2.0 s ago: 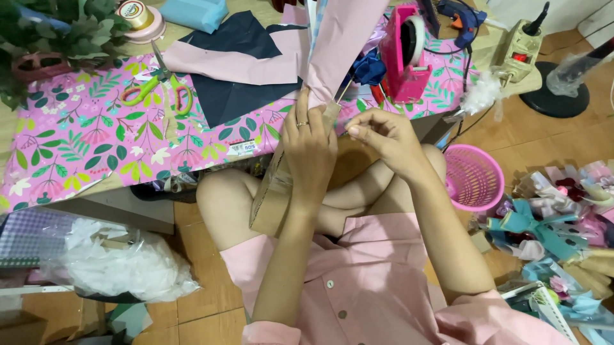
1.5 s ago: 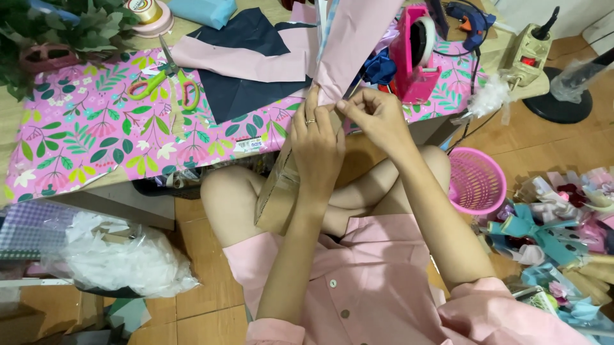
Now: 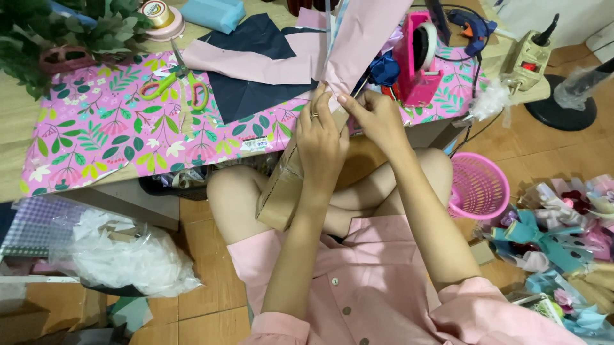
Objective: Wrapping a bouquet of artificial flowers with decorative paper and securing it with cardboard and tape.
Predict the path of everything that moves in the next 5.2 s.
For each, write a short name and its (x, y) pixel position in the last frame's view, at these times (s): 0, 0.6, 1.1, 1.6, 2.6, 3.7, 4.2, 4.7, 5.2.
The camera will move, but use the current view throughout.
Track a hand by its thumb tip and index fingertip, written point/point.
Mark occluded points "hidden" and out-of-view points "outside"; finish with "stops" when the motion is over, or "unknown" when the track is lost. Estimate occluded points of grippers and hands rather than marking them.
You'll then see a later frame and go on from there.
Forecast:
artificial rose bouquet with paper wrap and cardboard base: (333, 94) (331, 94) (332, 93) (335, 95) (306, 103) (314, 111) stops
left hand: (342, 119)/(328, 94) (340, 121)/(325, 96) (344, 122)/(326, 97) (340, 125)/(330, 99) (346, 164)/(335, 130) (339, 162)/(334, 138) stops
right hand: (340, 97)/(356, 117) (349, 108)/(349, 115) (351, 110)/(350, 115) (353, 119)/(348, 120) (335, 141)/(330, 136) (425, 103)/(426, 94) (429, 65)/(430, 71) (446, 71)/(451, 77) (437, 99)/(442, 100)

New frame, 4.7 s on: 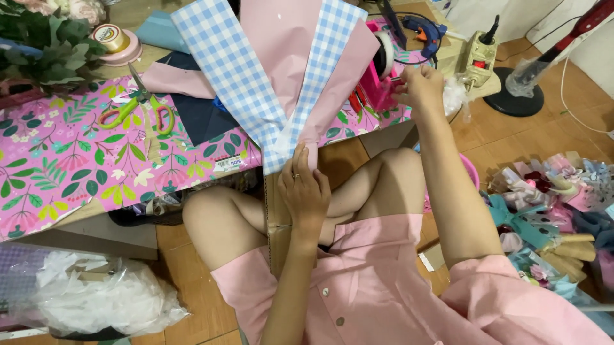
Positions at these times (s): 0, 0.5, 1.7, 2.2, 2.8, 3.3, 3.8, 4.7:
piece of clear tape: hidden hidden hidden hidden hidden (404, 84) (373, 117) (296, 140)
right hand: (406, 74)/(411, 80) (402, 101)/(406, 101) (414, 92)/(418, 95) (411, 96)/(412, 99) (405, 101)/(419, 88) (405, 86)/(408, 87) (380, 118)/(375, 116) (301, 146)/(293, 137)

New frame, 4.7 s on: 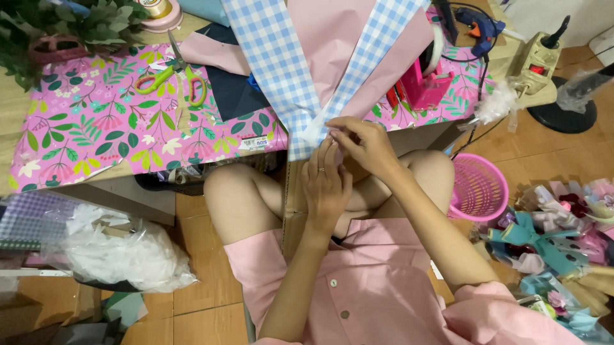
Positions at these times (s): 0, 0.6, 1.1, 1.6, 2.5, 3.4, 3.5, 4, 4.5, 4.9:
piece of clear tape: (328, 128) (328, 127) (334, 127) (338, 131) (344, 142) hidden hidden hidden hidden hidden
left hand: (339, 167)/(335, 143) (339, 167)/(335, 143) (341, 167)/(332, 134) (339, 167)/(331, 136) (342, 170)/(332, 139) (307, 175)/(291, 154) (323, 180)/(312, 155) (340, 188)/(340, 163) (427, 153)/(440, 145) (430, 129)/(437, 103)
right hand: (332, 135)/(325, 125) (334, 133)/(325, 122) (333, 134)/(340, 120) (334, 136)/(352, 132) (344, 143)/(355, 152) (348, 147)/(348, 154) (352, 147)/(351, 152) (428, 90)/(430, 81) (455, 74)/(456, 70) (437, 60)/(449, 53)

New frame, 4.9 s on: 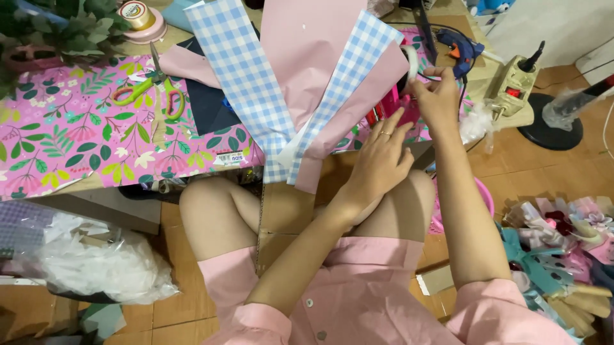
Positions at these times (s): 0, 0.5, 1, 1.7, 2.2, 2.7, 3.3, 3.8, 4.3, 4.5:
piece of clear tape: hidden hidden hidden hidden (421, 110) (422, 123) (372, 163) (310, 176) (295, 155) (295, 154)
left hand: (404, 149)/(411, 123) (411, 144)/(413, 110) (413, 143)/(417, 112) (408, 146)/(416, 113) (407, 147)/(415, 114) (408, 145)/(416, 114) (373, 164)/(368, 163) (300, 179)/(298, 182) (283, 155)/(277, 159) (283, 154)/(277, 160)
right hand: (413, 80)/(425, 74) (415, 82)/(427, 76) (427, 90)/(438, 84) (421, 112)/(425, 113) (421, 115)/(424, 115) (423, 129)/(422, 128) (375, 170)/(372, 160) (320, 181)/(319, 174) (307, 156)/(315, 152) (305, 155)/(312, 151)

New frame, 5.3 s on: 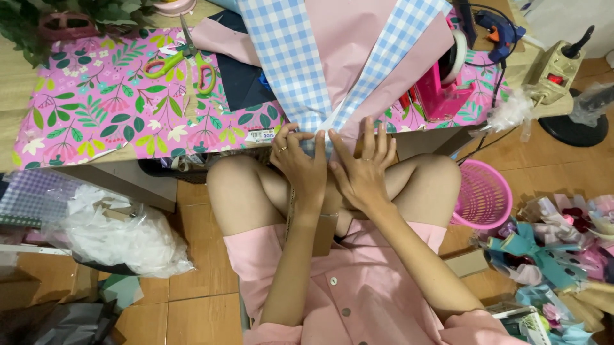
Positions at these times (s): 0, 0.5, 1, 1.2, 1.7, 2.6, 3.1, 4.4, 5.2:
artificial rose bouquet with paper wrap and cardboard base: (328, 113) (329, 113) (329, 117) (348, 126) (345, 138) (188, 167) (147, 180) (268, 156) (283, 152)
folded pink paper strip: (224, 40) (224, 40) (224, 40) (224, 40) (224, 40) (224, 40) (253, 53) (332, 122) (341, 118)
left hand: (323, 131)/(310, 140) (309, 132)/(297, 134) (289, 157)/(292, 152) (334, 175)/(313, 163) (318, 189)/(308, 171) (200, 199)/(182, 189) (147, 221)/(142, 217) (273, 173)/(252, 158) (292, 163)/(260, 152)
right hand: (330, 161)/(328, 134) (337, 159)/(341, 133) (348, 179)/(367, 152) (353, 181)/(371, 155) (348, 206)/(356, 148) (274, 160)/(263, 142) (308, 85)/(302, 58) (329, 158)/(325, 165) (320, 164)/(319, 162)

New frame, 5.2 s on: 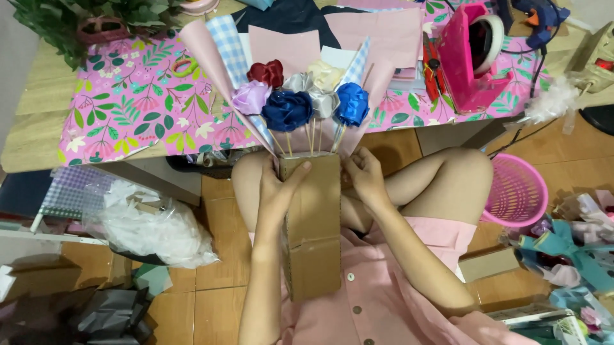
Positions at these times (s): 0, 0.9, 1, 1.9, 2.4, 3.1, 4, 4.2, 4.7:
artificial rose bouquet with paper wrap and cardboard base: (307, 146) (318, 152) (319, 152) (320, 158) (321, 160) (321, 164) (330, 163) (342, 159) (359, 145)
folded pink paper strip: (366, 110) (378, 111) (380, 111) (380, 112) (383, 115) (385, 118) (387, 112) (382, 86) (275, 83)
left hand: (318, 157)/(285, 146) (313, 162)/(287, 152) (309, 165)/(291, 155) (322, 169)/(307, 174) (302, 181)/(314, 177) (299, 185)/(315, 181) (344, 180)/(328, 170) (357, 195)/(318, 152) (385, 208)/(306, 150)
right hand: (344, 158)/(342, 156) (352, 165)/(349, 162) (355, 168)/(351, 163) (359, 170)/(348, 158) (362, 172)/(349, 162) (362, 174)/(362, 170) (348, 196)/(365, 168) (339, 201)/(366, 161) (380, 160)/(356, 143)

